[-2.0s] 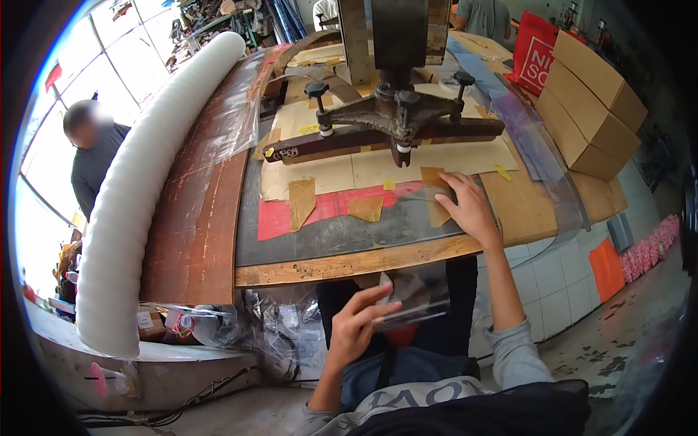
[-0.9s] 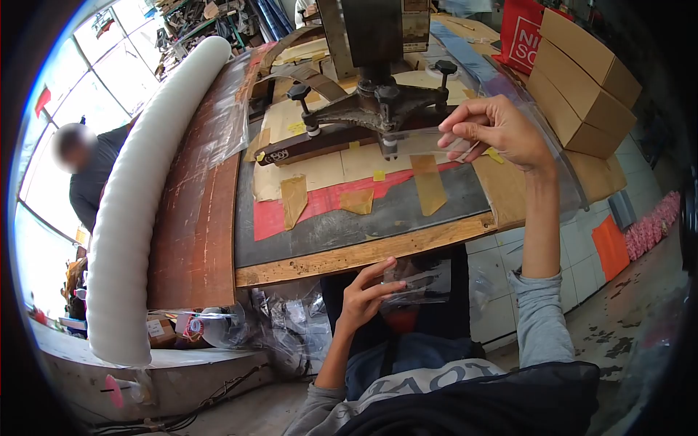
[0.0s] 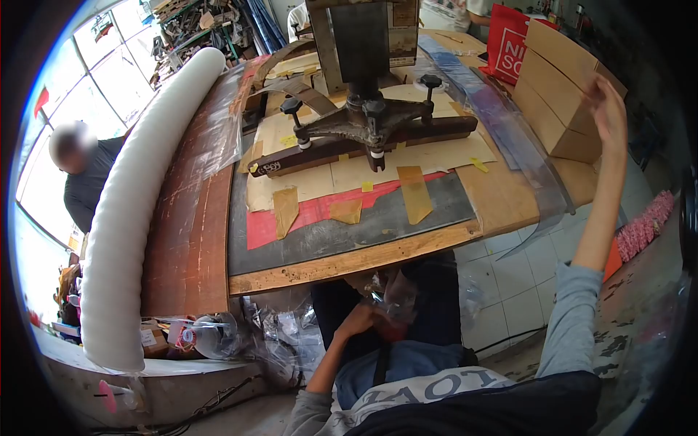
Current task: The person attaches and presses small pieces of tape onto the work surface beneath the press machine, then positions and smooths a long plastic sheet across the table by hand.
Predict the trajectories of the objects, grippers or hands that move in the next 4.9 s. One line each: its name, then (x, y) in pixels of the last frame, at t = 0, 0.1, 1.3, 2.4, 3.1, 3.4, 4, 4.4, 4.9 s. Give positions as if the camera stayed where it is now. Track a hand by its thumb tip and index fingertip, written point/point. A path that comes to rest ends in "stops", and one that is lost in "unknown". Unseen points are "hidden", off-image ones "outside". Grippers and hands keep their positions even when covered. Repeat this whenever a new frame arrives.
long clear plastic sheet: (401, 290) (408, 290) (408, 311) (358, 303) (397, 271) (419, 248) (395, 244) (386, 245) (393, 244)
left hand: (380, 322)/(389, 318) (388, 307)/(397, 303) (370, 293)/(417, 283) (314, 256)/(268, 210) (388, 261)/(349, 190) (416, 306)/(410, 268) (395, 289)/(397, 261) (373, 252)/(374, 233) (368, 235)/(367, 219)
right hand: (596, 75)/(586, 73) (592, 136)/(573, 145) (414, 399)/(411, 390) (392, 354)/(366, 310) (441, 211)/(436, 205) (441, 205)/(444, 195) (403, 185)/(404, 179) (401, 184)/(400, 183) (400, 172)/(394, 180)

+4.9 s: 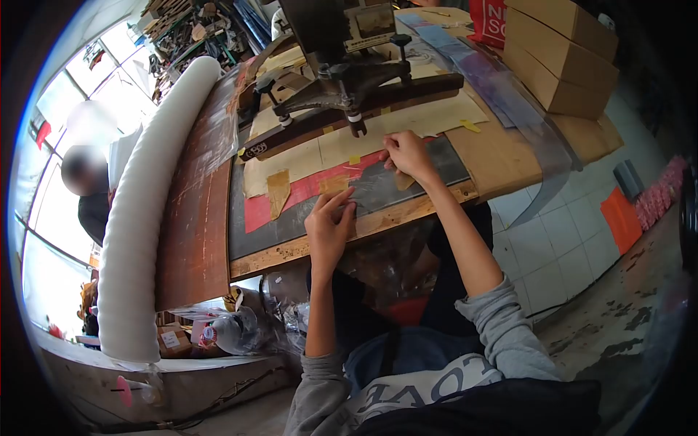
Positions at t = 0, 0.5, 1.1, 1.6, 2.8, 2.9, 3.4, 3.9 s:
long clear plastic sheet: (384, 213) (385, 217) (379, 216) (376, 227) (378, 223) stops
left hand: (353, 203)/(351, 187) (351, 198)/(349, 185) (362, 186)/(355, 166) (359, 189)/(355, 167) (357, 187)/(354, 164) (357, 187)/(354, 164) (358, 189)/(354, 167) (360, 191)/(353, 172)
right hand: (385, 139)/(380, 149) (384, 139)/(377, 142) (379, 136)/(385, 131) (364, 166)/(376, 151) (371, 161)/(376, 148) (370, 161)/(376, 148) (372, 163)/(377, 150) (374, 162)/(379, 153)

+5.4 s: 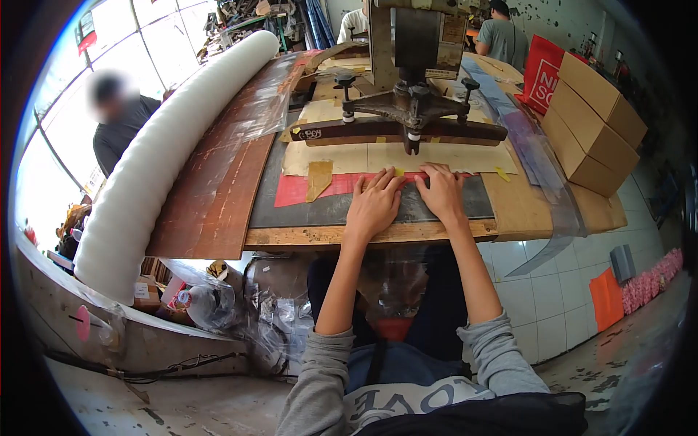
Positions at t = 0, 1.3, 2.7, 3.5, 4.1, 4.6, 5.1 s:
right hand: (417, 177)/(422, 169) (420, 177)/(423, 169) (426, 188)/(430, 179) (441, 223)/(438, 208) stops

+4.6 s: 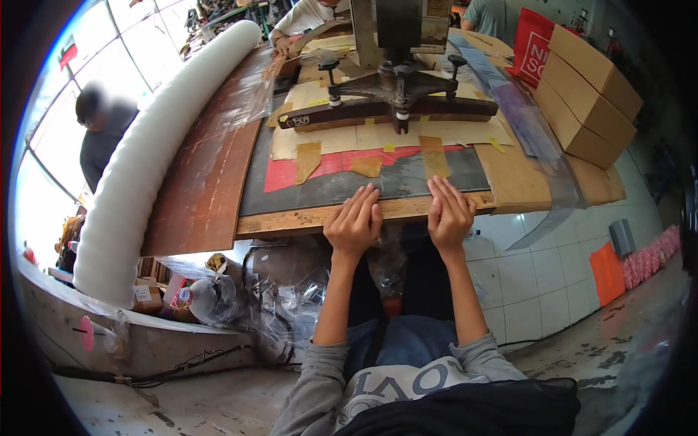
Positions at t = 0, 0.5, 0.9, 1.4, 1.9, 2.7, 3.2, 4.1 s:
long clear plastic sheet: (404, 207) (403, 208) (404, 209) (404, 208) (403, 207) (408, 209) (408, 204) (415, 225)
left hand: (374, 201)/(375, 192) (373, 201)/(374, 193) (372, 201)/(375, 192) (372, 201)/(374, 192) (372, 202)/(375, 193) (392, 221)/(392, 197) (374, 194)/(381, 187) (387, 265)/(394, 255)

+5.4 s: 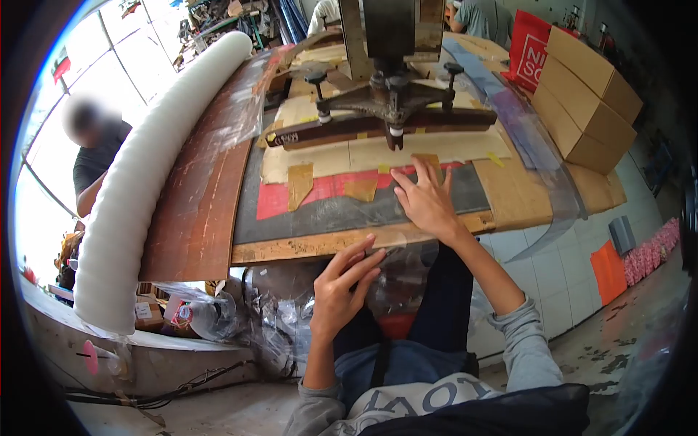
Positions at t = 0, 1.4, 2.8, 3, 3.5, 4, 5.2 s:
long clear plastic sheet: (406, 234) (400, 238) (404, 218) (406, 215) (409, 207) (408, 214) (411, 214)
left hand: (376, 270)/(384, 252) (382, 208)/(373, 184) (374, 159)/(378, 152) (376, 160)/(378, 149) (380, 156)/(376, 147) (389, 171)/(383, 148) (388, 167)/(387, 170)
right hand: (399, 191)/(397, 172) (398, 250)/(415, 213) (443, 148)/(427, 150) (439, 151)/(428, 152) (446, 146)/(443, 146) (451, 155)/(446, 161) (448, 159)/(445, 163)

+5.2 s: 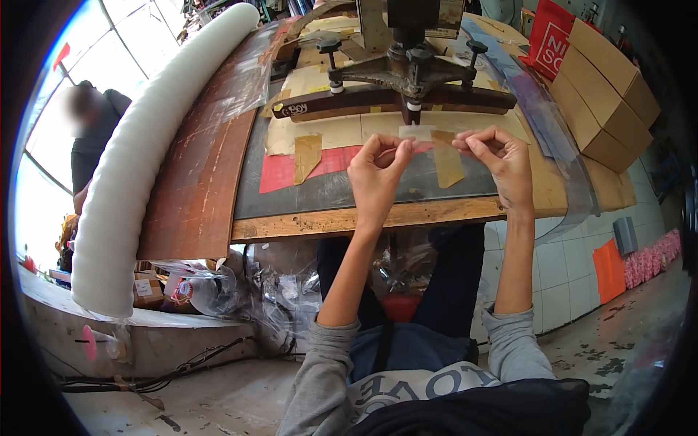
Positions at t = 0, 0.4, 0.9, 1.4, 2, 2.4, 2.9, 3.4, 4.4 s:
long clear plastic sheet: (428, 194) (428, 197) (422, 193) (410, 191) stops
left hand: (406, 143)/(404, 145) (407, 142)/(396, 140) (401, 139)/(400, 133) (385, 136)/(386, 128) (384, 126)/(389, 122) (385, 129)/(390, 122) (384, 129)/(391, 123) (385, 129)/(389, 123) (391, 138)/(388, 126)
right hand: (471, 139)/(468, 143) (469, 136)/(467, 138) (463, 133)/(466, 131) (433, 135)/(431, 131) (433, 126)/(422, 113) (431, 132)/(431, 132) (436, 131)/(431, 120) (433, 138)/(432, 126) (435, 137)/(422, 124)

